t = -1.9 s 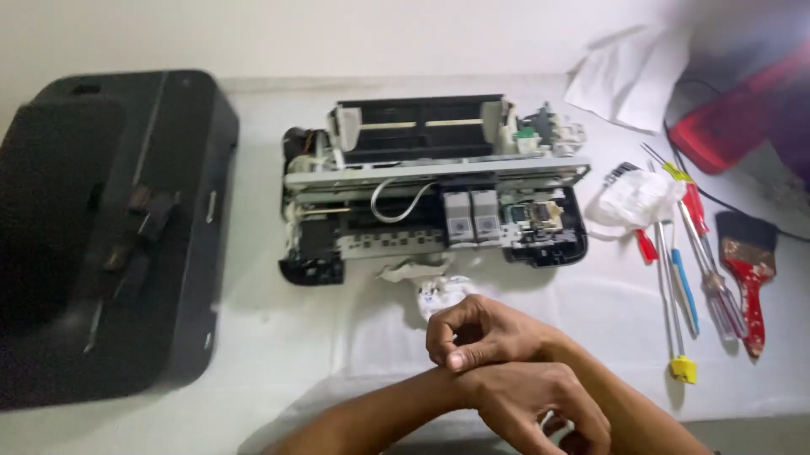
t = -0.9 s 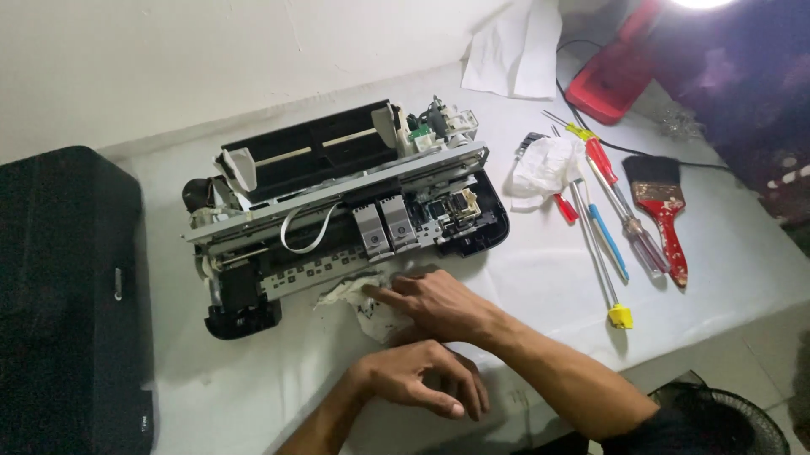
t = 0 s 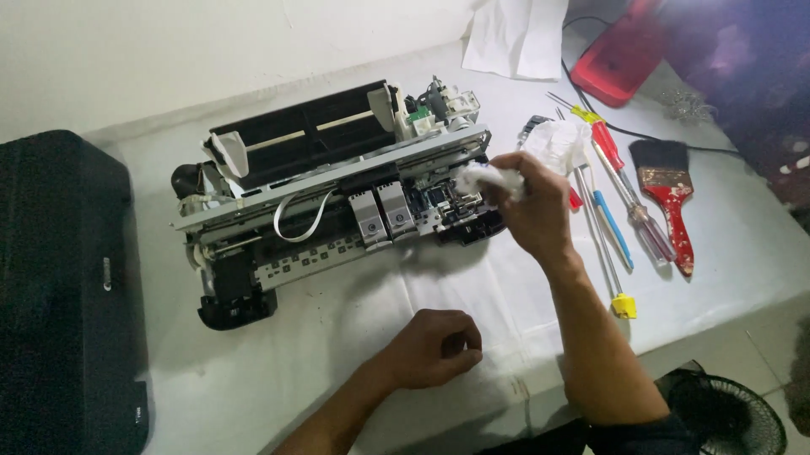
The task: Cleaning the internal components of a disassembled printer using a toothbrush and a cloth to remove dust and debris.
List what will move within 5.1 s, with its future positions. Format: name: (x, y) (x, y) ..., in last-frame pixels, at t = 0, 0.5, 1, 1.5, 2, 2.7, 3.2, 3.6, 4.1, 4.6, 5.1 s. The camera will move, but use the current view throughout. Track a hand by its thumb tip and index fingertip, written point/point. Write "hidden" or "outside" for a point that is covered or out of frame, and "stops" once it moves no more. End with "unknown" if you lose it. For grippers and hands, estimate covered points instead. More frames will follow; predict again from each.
ink-stained white tissue: (487, 181) (500, 169) (450, 146) (489, 131) (626, 114) (548, 88) stops
crumpled white tissue: (557, 144) (557, 144) (557, 144) (557, 144) (557, 144) (557, 144) (548, 149) (537, 82) (503, 96) stops
left hand: (473, 358)/(473, 354) (452, 297)/(448, 290) (465, 306)/(458, 299) (460, 305)/(458, 299) (450, 306)/(455, 295) (451, 294)/(439, 306) (457, 295)/(454, 296) (457, 298)/(454, 298) (456, 296)/(453, 295) (430, 275)/(432, 271) (432, 273)/(434, 273)
right hand: (480, 188)/(488, 168) (496, 168)/(490, 149) (414, 180)/(413, 182) (461, 157)/(462, 163) (633, 104)/(640, 91) (552, 100)/(555, 89) (558, 168)/(569, 144) (555, 87)/(568, 75) (532, 133)/(520, 118) (503, 179)/(495, 180) (500, 172)/(501, 172)

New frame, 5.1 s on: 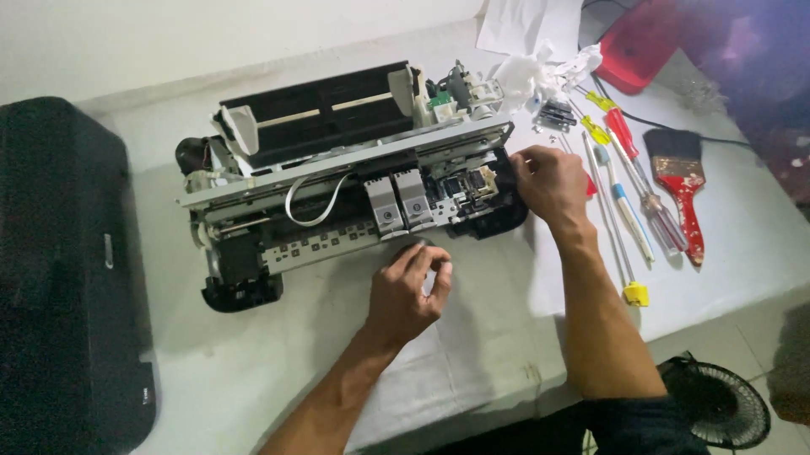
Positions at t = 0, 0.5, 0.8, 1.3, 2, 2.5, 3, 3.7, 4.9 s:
long screwdriver with yellow handle: (611, 227) (611, 227) (611, 227) (611, 227) (611, 227) (611, 227) (611, 227) (626, 211) (589, 227)
left hand: (447, 261)/(448, 260) (390, 252)/(389, 242) (168, 223)/(147, 214) (213, 230)/(167, 222) (325, 233)/(317, 227) (434, 272)/(454, 271) (448, 274)/(469, 258) (454, 291)/(473, 268) (540, 195)/(546, 208)
right hand: (517, 160)/(517, 159) (510, 150)/(507, 142) (512, 155)/(507, 146) (514, 160)/(507, 145) (593, 138)/(590, 135) (621, 147)/(618, 139) (612, 172)/(614, 167) (628, 265)/(636, 256) (581, 286)/(572, 259)

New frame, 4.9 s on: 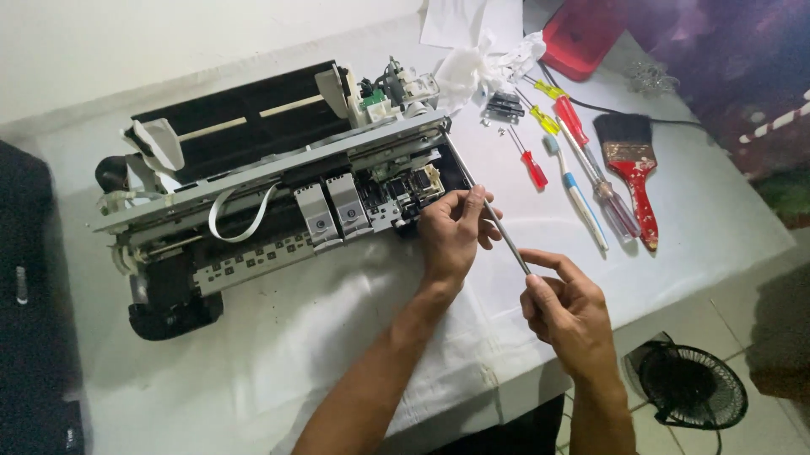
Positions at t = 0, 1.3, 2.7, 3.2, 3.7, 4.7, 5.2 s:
long screwdriver with yellow handle: (499, 227) (500, 222) (503, 218) (499, 218) (500, 216) (507, 215) (477, 250)
left hand: (481, 190)/(490, 203) (483, 186)/(495, 200) (418, 97)/(438, 102) (422, 104)/(439, 106) (416, 100)/(442, 104) (385, 104)/(415, 85) (416, 164)/(424, 162)
right hand: (529, 281)/(519, 254) (530, 281)/(524, 252) (544, 268)/(507, 237) (521, 274)/(515, 232) (512, 262)/(521, 257) (533, 259)/(543, 252) (508, 290)/(517, 280)

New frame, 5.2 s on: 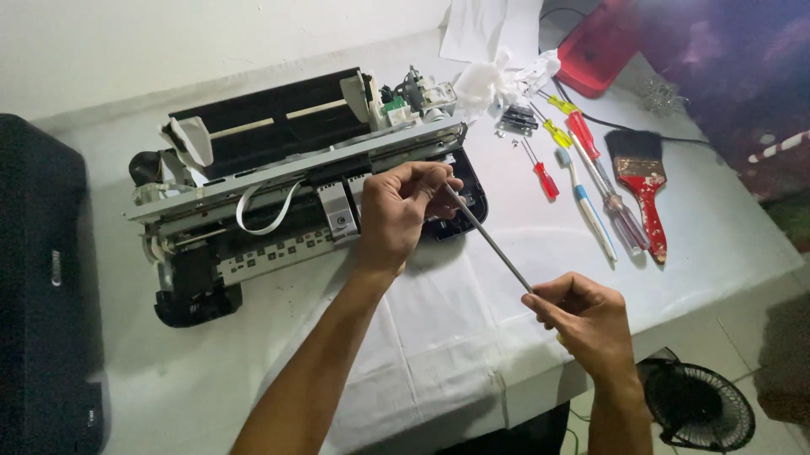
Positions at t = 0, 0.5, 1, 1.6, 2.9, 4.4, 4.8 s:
crumpled white tissue: (480, 85) (480, 85) (480, 85) (496, 40) (439, 56) stops
long screwdriver with yellow handle: (499, 254) (537, 221) (543, 228) stops
left hand: (441, 171)/(448, 169) (486, 172)/(489, 159) (551, 248)/(550, 246) (550, 261)/(550, 257) (516, 215)/(529, 215) (534, 237)/(538, 242) (530, 241)/(536, 244)
right hand: (524, 297)/(533, 288) (555, 256)/(560, 255) (558, 224)/(565, 221) (517, 48)/(521, 33) (525, 210)/(527, 216) (482, 131)/(471, 116) (482, 127)/(468, 117)

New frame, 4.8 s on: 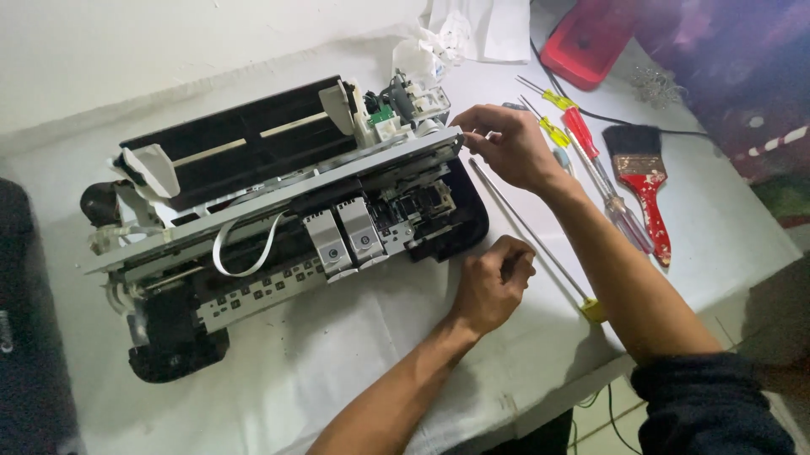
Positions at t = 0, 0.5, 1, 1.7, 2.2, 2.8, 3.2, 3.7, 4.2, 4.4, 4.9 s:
left hand: (525, 257)/(532, 259) (513, 262)/(522, 265) (503, 263)/(506, 271) (390, 144)/(385, 134) (388, 150)/(395, 152) (443, 136)/(434, 138) (444, 136)/(432, 138) (438, 137)/(438, 144) (448, 143)/(439, 151) (449, 138)/(437, 146) (452, 144)/(431, 155)
right hand: (468, 135)/(454, 125) (442, 152)/(461, 134) (441, 150)/(462, 129) (453, 166)/(452, 142) (446, 171)/(447, 141) (453, 167)/(448, 143) (452, 165)/(447, 148) (443, 164)/(447, 152) (439, 163)/(443, 150) (440, 160)/(436, 150) (449, 162)/(435, 150)

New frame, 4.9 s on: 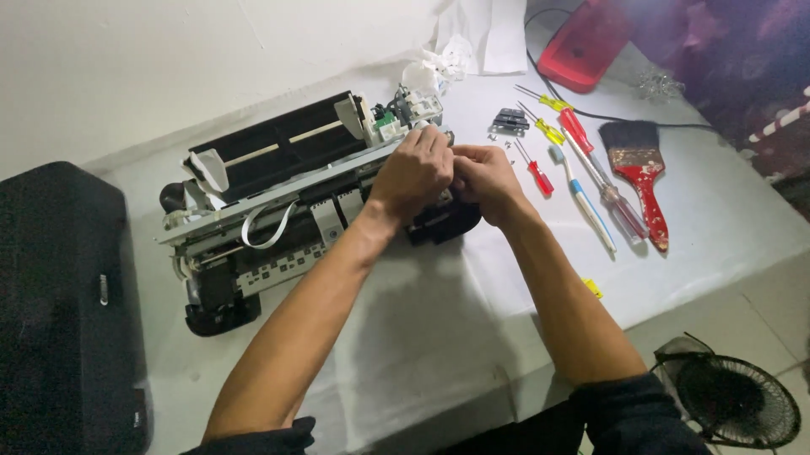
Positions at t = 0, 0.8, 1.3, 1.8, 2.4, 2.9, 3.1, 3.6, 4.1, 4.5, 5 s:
left hand: (449, 145)/(433, 156) (399, 169)/(404, 155) (412, 260)/(410, 246) (411, 267)/(405, 252) (405, 175)/(403, 162) (414, 126)/(431, 127) (430, 130)/(425, 119) (428, 119)/(431, 121) (235, 304)/(221, 304) (249, 326)/(212, 340) (214, 291)/(203, 308)
right hand: (449, 162)/(438, 152) (445, 150)/(443, 140) (451, 145)/(455, 153) (453, 145)/(454, 154) (480, 117)/(472, 104) (459, 146)/(449, 138) (454, 140)/(449, 143) (458, 138)/(454, 143) (472, 129)/(456, 129) (474, 178)/(463, 153) (467, 245)/(482, 214)

